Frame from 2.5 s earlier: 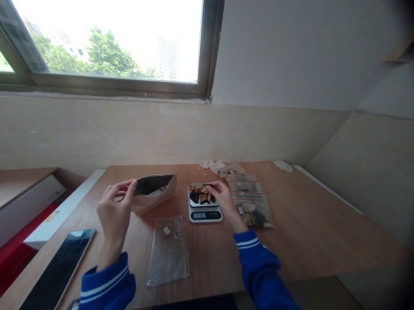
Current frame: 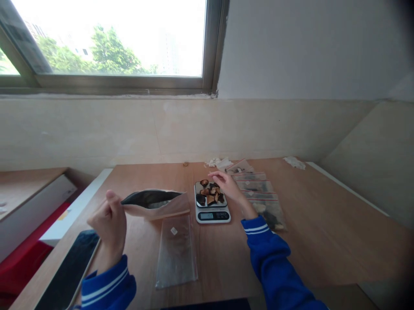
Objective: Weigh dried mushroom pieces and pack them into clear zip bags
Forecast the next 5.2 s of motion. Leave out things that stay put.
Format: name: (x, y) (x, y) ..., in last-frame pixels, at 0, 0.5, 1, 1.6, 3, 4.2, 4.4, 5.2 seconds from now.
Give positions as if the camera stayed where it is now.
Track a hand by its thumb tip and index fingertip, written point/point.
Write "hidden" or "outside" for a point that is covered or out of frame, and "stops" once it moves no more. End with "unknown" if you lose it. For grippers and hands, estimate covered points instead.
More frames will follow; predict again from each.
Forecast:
brown kraft paper pouch: (157, 205) (153, 213) (155, 203) (162, 197) (157, 185) stops
clear zip bag: (177, 251) (177, 251) (177, 251) (177, 251) (184, 255) (187, 224) (187, 221) (188, 215)
left hand: (109, 194)/(123, 204) (109, 204)/(122, 210) (126, 187)/(127, 189) (139, 189)/(140, 190) (181, 242)/(178, 245) (179, 221)/(178, 239) (179, 216)/(180, 231) (183, 214)/(185, 226)

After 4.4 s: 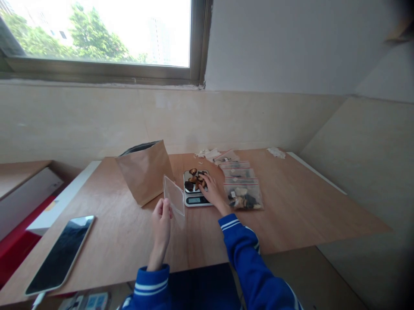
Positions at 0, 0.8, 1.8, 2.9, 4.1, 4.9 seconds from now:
clear zip bag: (174, 201) (176, 198) (179, 198) (182, 198) stops
heap of dried mushroom pieces: (195, 181) (196, 181) (196, 181) (197, 178) (185, 206) (185, 207)
left hand: (168, 198)/(169, 212) (172, 198)/(174, 209) (175, 198)/(177, 207) (177, 198)/(180, 206) stops
right hand: (202, 185)/(200, 175) (213, 181)/(209, 178) (188, 186)/(190, 176) (194, 174)/(190, 173) (199, 180)/(193, 179) (202, 175)/(198, 168)

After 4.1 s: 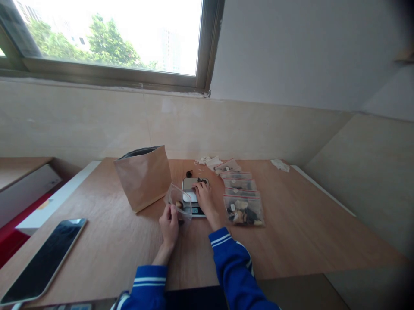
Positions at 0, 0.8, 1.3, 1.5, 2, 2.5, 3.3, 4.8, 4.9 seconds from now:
clear zip bag: (179, 208) (179, 208) (179, 207) (180, 209) (180, 207) (180, 208) (176, 211) (191, 218) (191, 218)
heap of dried mushroom pieces: (180, 215) (181, 216) (181, 216) (182, 218) (180, 218) (181, 219) (177, 220) (191, 225) (191, 225)
right hand: (197, 188)/(192, 187) (201, 183)/(197, 176) (196, 184)/(192, 184) (183, 189)/(179, 186) (190, 175)/(190, 169) (185, 167)/(187, 164) (187, 200)/(186, 190) (207, 209)/(205, 209) (207, 208)/(206, 208)

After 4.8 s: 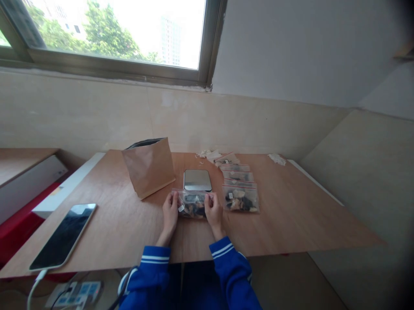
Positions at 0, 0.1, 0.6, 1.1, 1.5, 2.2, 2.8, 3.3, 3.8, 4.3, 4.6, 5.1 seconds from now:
left hand: (178, 193)/(179, 199) (176, 192)/(178, 200) (164, 210)/(166, 208) (153, 199)/(156, 198) (176, 193)/(178, 194) (172, 193)/(174, 195) (175, 196)/(176, 197) (178, 198)/(179, 198) (176, 197)/(178, 198) (179, 198)/(180, 197) (181, 200)/(182, 199) (182, 201)/(183, 200)
right hand: (207, 196)/(205, 197) (207, 196)/(206, 197) (209, 196)/(208, 196) (207, 197)/(205, 198) (209, 195)/(205, 197) (209, 196)/(206, 196) (210, 196)/(208, 196) (205, 197)/(204, 196) (204, 198)/(203, 197) (204, 198)/(203, 197) (202, 199)/(202, 198) (191, 200)/(190, 193)

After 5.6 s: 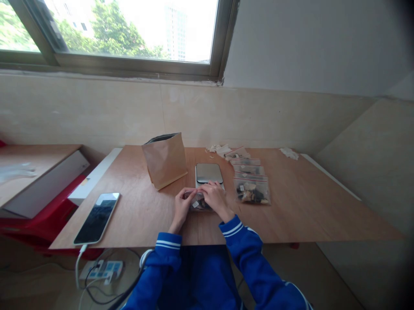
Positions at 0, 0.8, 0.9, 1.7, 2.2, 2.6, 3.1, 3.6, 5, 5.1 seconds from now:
clear zip bag: (202, 201) (204, 201) (204, 199) (251, 205) (248, 202) (249, 204) (248, 204) (248, 204) (245, 206) (245, 206)
smartphone with charging cable: (98, 219) (98, 219) (98, 219) (98, 219) (100, 215) (101, 221) (102, 229) (98, 233) hidden (98, 232)
heap of dried mushroom pieces: (201, 205) (204, 205) (204, 204) (253, 210) (248, 208) (249, 209) (247, 208) (248, 209) (244, 209) (244, 209)
left hand: (196, 192)/(197, 191) (191, 190)/(193, 190) (189, 189)/(192, 190) (137, 195)/(123, 189) (114, 207)/(90, 212) (115, 213)/(93, 214) (112, 222)/(90, 220) (100, 216)/(98, 212) unknown
right hand: (201, 189)/(198, 193) (209, 191)/(206, 195) (213, 191)/(208, 195) (261, 189)/(260, 188) (256, 193)/(253, 189) (257, 195)/(254, 189) (257, 195)/(254, 189) (258, 194)/(254, 189) (249, 194)/(245, 189) (249, 194)/(245, 189)

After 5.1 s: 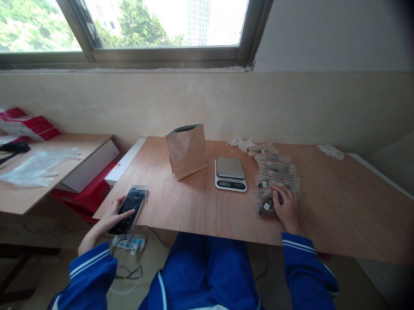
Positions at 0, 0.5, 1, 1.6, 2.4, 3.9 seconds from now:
clear zip bag: (269, 206) (269, 205) (269, 205) (269, 205) (269, 206) (194, 193)
heap of dried mushroom pieces: (268, 208) (268, 208) (268, 208) (268, 208) (268, 209) (194, 198)
left hand: (133, 208)/(127, 196) (127, 213)/(127, 197) (127, 214)/(127, 198) (127, 203)/(127, 197) (126, 203)/(127, 197) (130, 206)/(128, 196)
right hand: (275, 193)/(270, 187) (275, 193)/(271, 188) (276, 193)/(271, 188) (276, 193)/(271, 188) (271, 192)/(274, 193) (200, 181)/(200, 185)

